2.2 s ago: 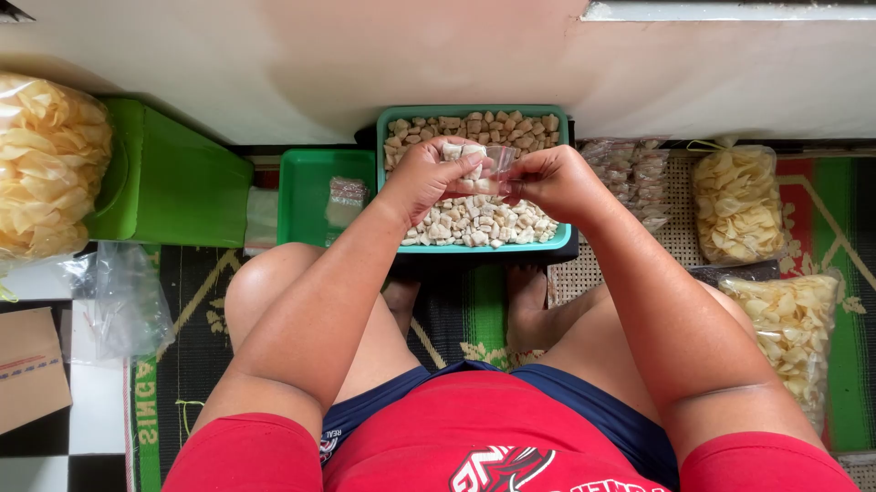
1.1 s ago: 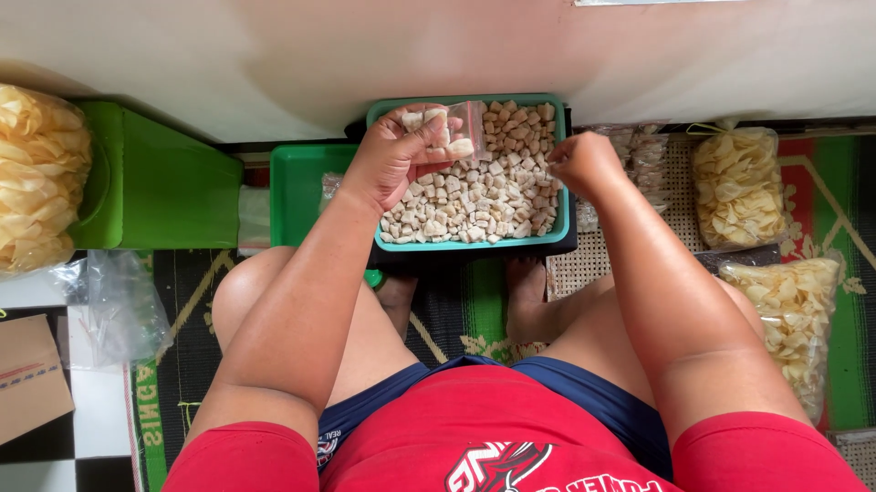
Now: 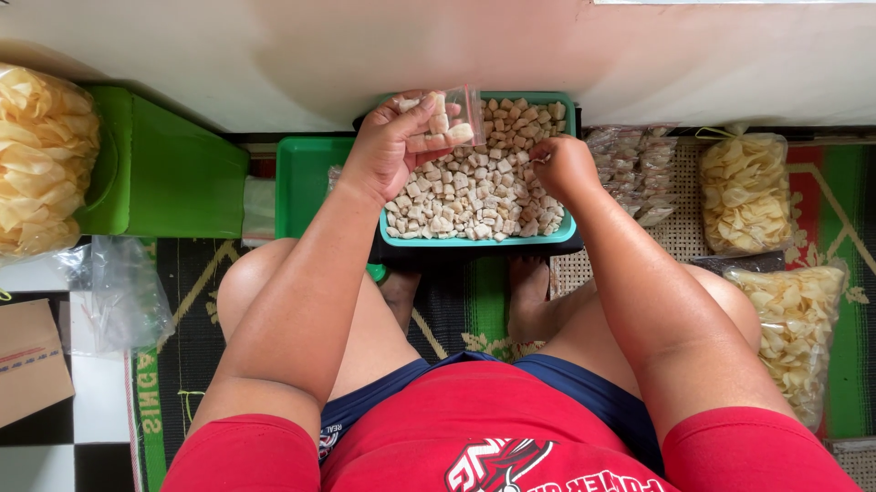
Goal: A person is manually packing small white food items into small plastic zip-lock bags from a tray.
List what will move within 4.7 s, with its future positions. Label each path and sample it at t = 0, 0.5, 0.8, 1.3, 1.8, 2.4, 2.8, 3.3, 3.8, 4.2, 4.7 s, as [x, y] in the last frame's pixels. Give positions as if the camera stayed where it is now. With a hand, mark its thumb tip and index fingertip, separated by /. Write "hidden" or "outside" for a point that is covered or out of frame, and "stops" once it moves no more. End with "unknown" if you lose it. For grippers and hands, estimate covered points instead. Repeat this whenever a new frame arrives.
small zip-lock bag of white pieces: [439, 119] [445, 129] [443, 131] [458, 136] [472, 147] [487, 170] [476, 170] [485, 185] [488, 164] [521, 149] [819, 183]
small white food piece: hidden [523, 158] [511, 128] [501, 129] [491, 143] hidden hidden hidden hidden hidden hidden
left hand: [434, 100]/[443, 98] [441, 108]/[447, 106] [439, 107]/[445, 106] [457, 116]/[461, 113] [476, 132]/[477, 127] [489, 153]/[486, 147] [484, 144]/[482, 140] [496, 158]/[494, 154] [486, 126]/[489, 130] [481, 107]/[480, 114] [442, 124]/[437, 113]
right hand: [540, 164]/[531, 157] [523, 167]/[522, 152] [508, 133]/[515, 120] [505, 138]/[509, 123] [498, 143]/[501, 129] [507, 146]/[508, 139] [498, 164]/[497, 153] [498, 158]/[495, 154] [505, 132]/[504, 132] [544, 117]/[546, 119] outside

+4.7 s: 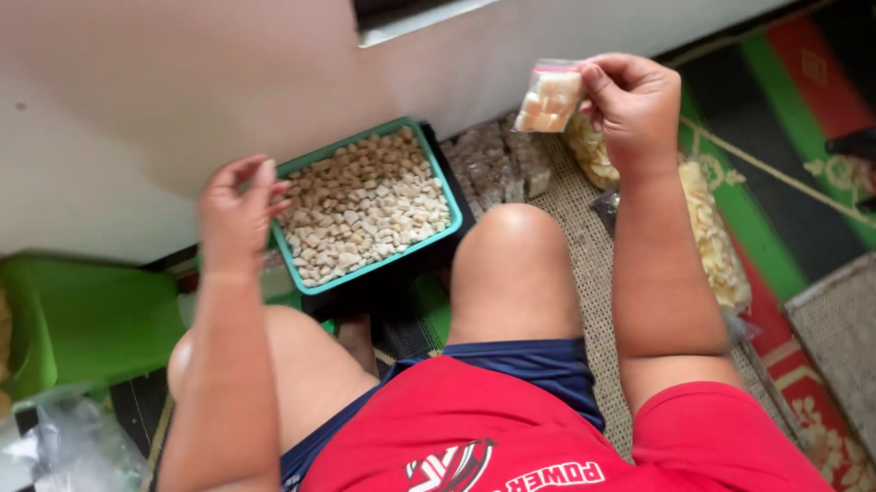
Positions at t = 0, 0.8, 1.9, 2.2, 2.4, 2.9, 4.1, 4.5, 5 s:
small zip-lock bag of white pieces: [550, 98] [540, 222] [499, 202] [491, 204] [492, 203] [493, 205] hidden hidden hidden
left hand: [272, 169]/[268, 163] [173, 295]/[173, 299] [196, 281]/[195, 287] [199, 284]/[197, 290] [202, 281]/[199, 287] [244, 239]/[244, 245] [260, 333]/[263, 335] [272, 285]/[266, 278] [270, 271]/[259, 266]
right hand: [579, 68]/[578, 72] [548, 214]/[545, 212] [497, 212]/[506, 214] [482, 208]/[494, 215] [484, 210]/[495, 215] [518, 212]/[513, 214] [509, 146]/[509, 142] [533, 153]/[535, 146] [539, 143]/[541, 138]

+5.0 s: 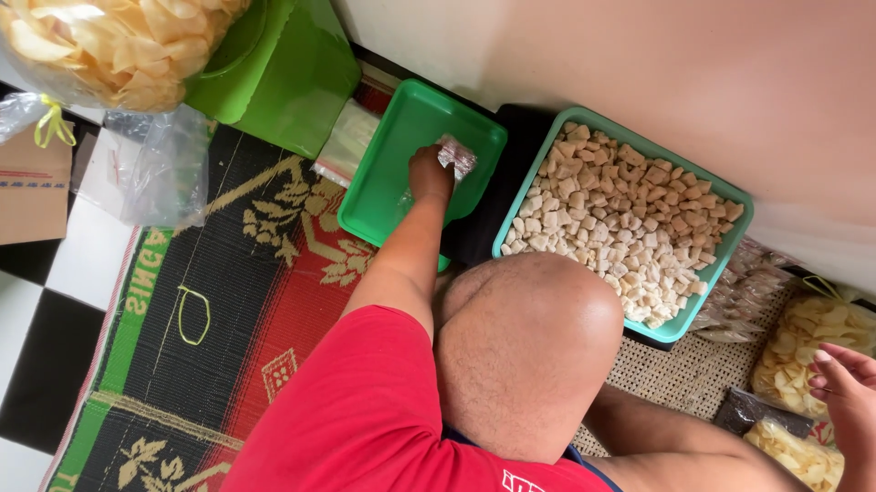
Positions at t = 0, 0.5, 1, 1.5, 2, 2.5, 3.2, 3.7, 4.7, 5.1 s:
small clear zip-lock bag: hidden [449, 161] [431, 155] [623, 249] [768, 304] [779, 292] [768, 316] [762, 326] [701, 282] [694, 285]
left hand: [447, 163]/[441, 146] [449, 161]/[446, 165] [415, 150]/[413, 144] [626, 226]/[627, 207] [782, 325]/[770, 239] [810, 339]/[833, 227] [778, 337]/[826, 264] [778, 341]/[836, 297] [716, 249]/[704, 254] [683, 327]/[719, 259]
right hand: [821, 351]/[823, 345] [818, 348]/[818, 343] [816, 339]/[814, 330] outside/[872, 346] [826, 316]/[825, 315] [808, 319]/[794, 330] [848, 348]/[853, 318] [810, 335]/[821, 315] [705, 316]/[697, 313] [695, 300]/[682, 298]

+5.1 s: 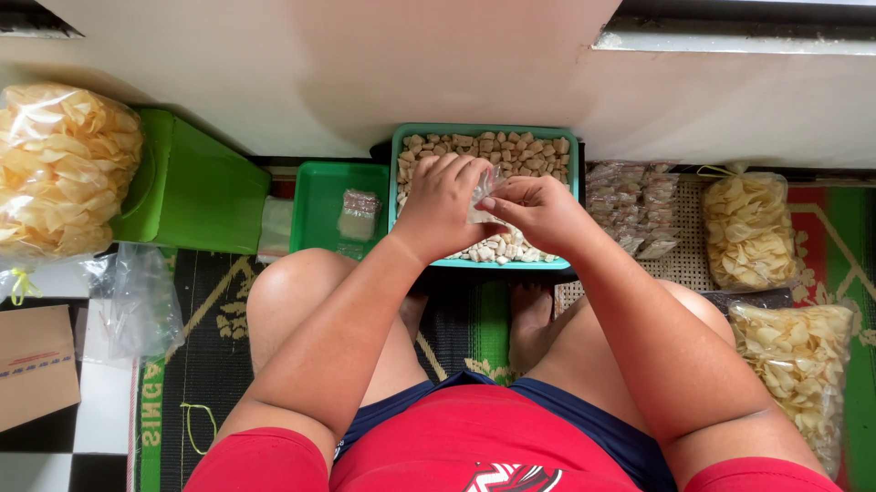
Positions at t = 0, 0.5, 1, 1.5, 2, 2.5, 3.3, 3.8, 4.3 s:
small clear zip-lock bag: [485, 195] [477, 220] [493, 250] [427, 193] [428, 161] [426, 149] [410, 150] [440, 166] [501, 192]
small white food piece: hidden hidden hidden hidden hidden hidden hidden [496, 167] [507, 193]
left hand: [505, 230]/[489, 170] [487, 236]/[484, 210] [511, 267]/[491, 245] [460, 201]/[432, 188] [457, 165]/[430, 162] [453, 154]/[427, 151] [438, 154]/[411, 151] [460, 177]/[437, 160] [517, 241]/[495, 166]
right hand: [483, 204]/[483, 208] [494, 214]/[478, 222] [504, 251]/[489, 246] [571, 188]/[559, 178] [519, 193]/[512, 195] [472, 222]/[461, 220] [474, 208]/[469, 206] [498, 171]/[504, 162] [511, 195]/[514, 185]

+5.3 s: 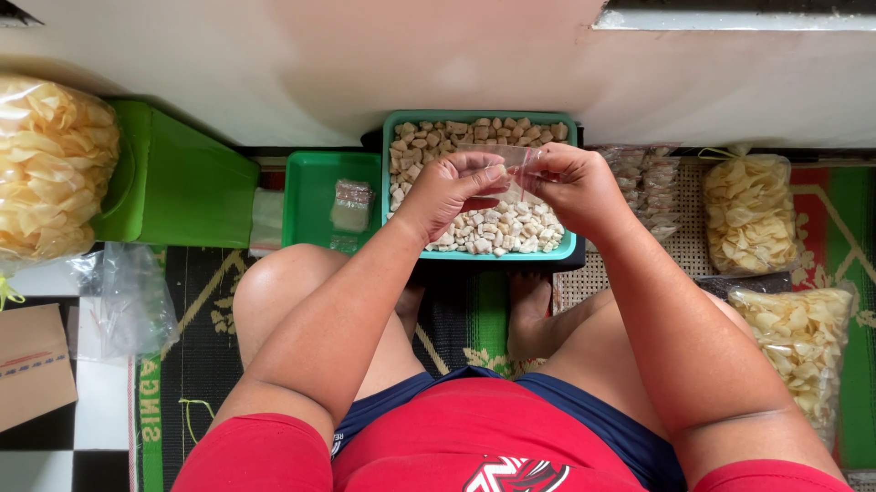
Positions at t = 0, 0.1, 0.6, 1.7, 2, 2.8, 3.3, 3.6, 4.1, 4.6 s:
small clear zip-lock bag: [497, 171] [493, 172] [481, 182] [448, 105] [449, 105] [496, 163] [510, 193] [499, 199] [497, 212] [497, 203]
small white food piece: [493, 174] [486, 175] [464, 194] [434, 124] [433, 123] [475, 177] [489, 203] hidden hidden hidden
small white food piece: hidden hidden hidden hidden hidden [539, 163] [526, 190] [507, 194] [487, 196] [480, 188]
left hand: [499, 171]/[500, 162] [495, 171]/[496, 165] [478, 165]/[490, 175] [440, 117]/[439, 105] [441, 124]/[438, 100] [484, 181]/[487, 155] [509, 211]/[508, 184] [505, 205]/[494, 185] [498, 205]/[494, 192] [495, 192]/[502, 184]
right hand: [519, 182]/[521, 178] [516, 188]/[514, 190] [501, 192]/[493, 201] [514, 170]/[505, 167] [504, 185]/[505, 175] [545, 166]/[550, 156] [537, 193]/[545, 183] [522, 214]/[526, 197] [522, 220]/[506, 210] [526, 213]/[502, 202]

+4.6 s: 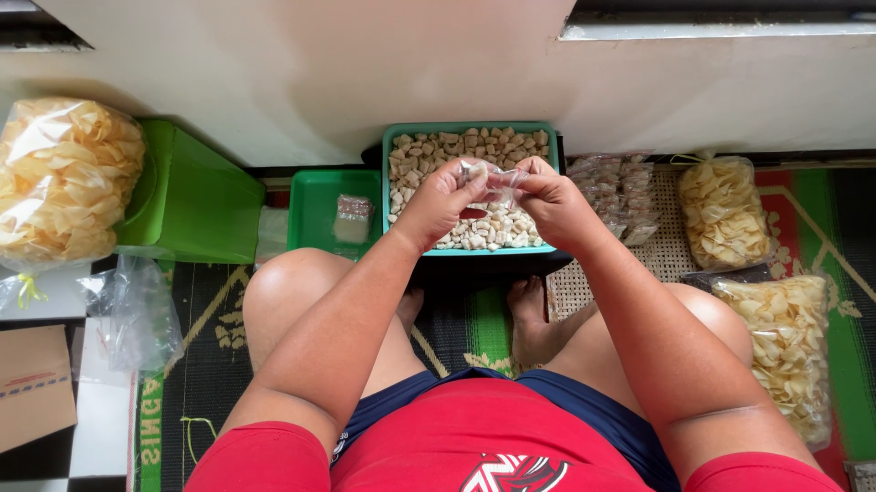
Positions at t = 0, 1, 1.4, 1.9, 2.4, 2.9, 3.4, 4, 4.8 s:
small clear zip-lock bag: [491, 186] [497, 174] [500, 173] [503, 175] [507, 171] [503, 171] [505, 173] [506, 174] [506, 191]
small white food piece: [475, 174] [480, 160] [487, 163] [494, 170] [505, 167] [498, 161] [490, 158] [485, 154] [483, 174]
left hand: [489, 175]/[494, 170] [488, 161]/[495, 160] [486, 157]/[496, 156] [496, 166]/[497, 166] [505, 181]/[500, 160] [501, 175]/[497, 167] [500, 167]/[498, 163] [498, 159]/[497, 161] [491, 180]/[491, 185]
right hand: [518, 194]/[496, 185] [508, 184]/[496, 171] [510, 181]/[500, 166] [509, 179]/[510, 163] [511, 171]/[518, 162] [511, 177]/[514, 162] [512, 176]/[508, 165] [512, 180]/[500, 168] [510, 209]/[511, 182]

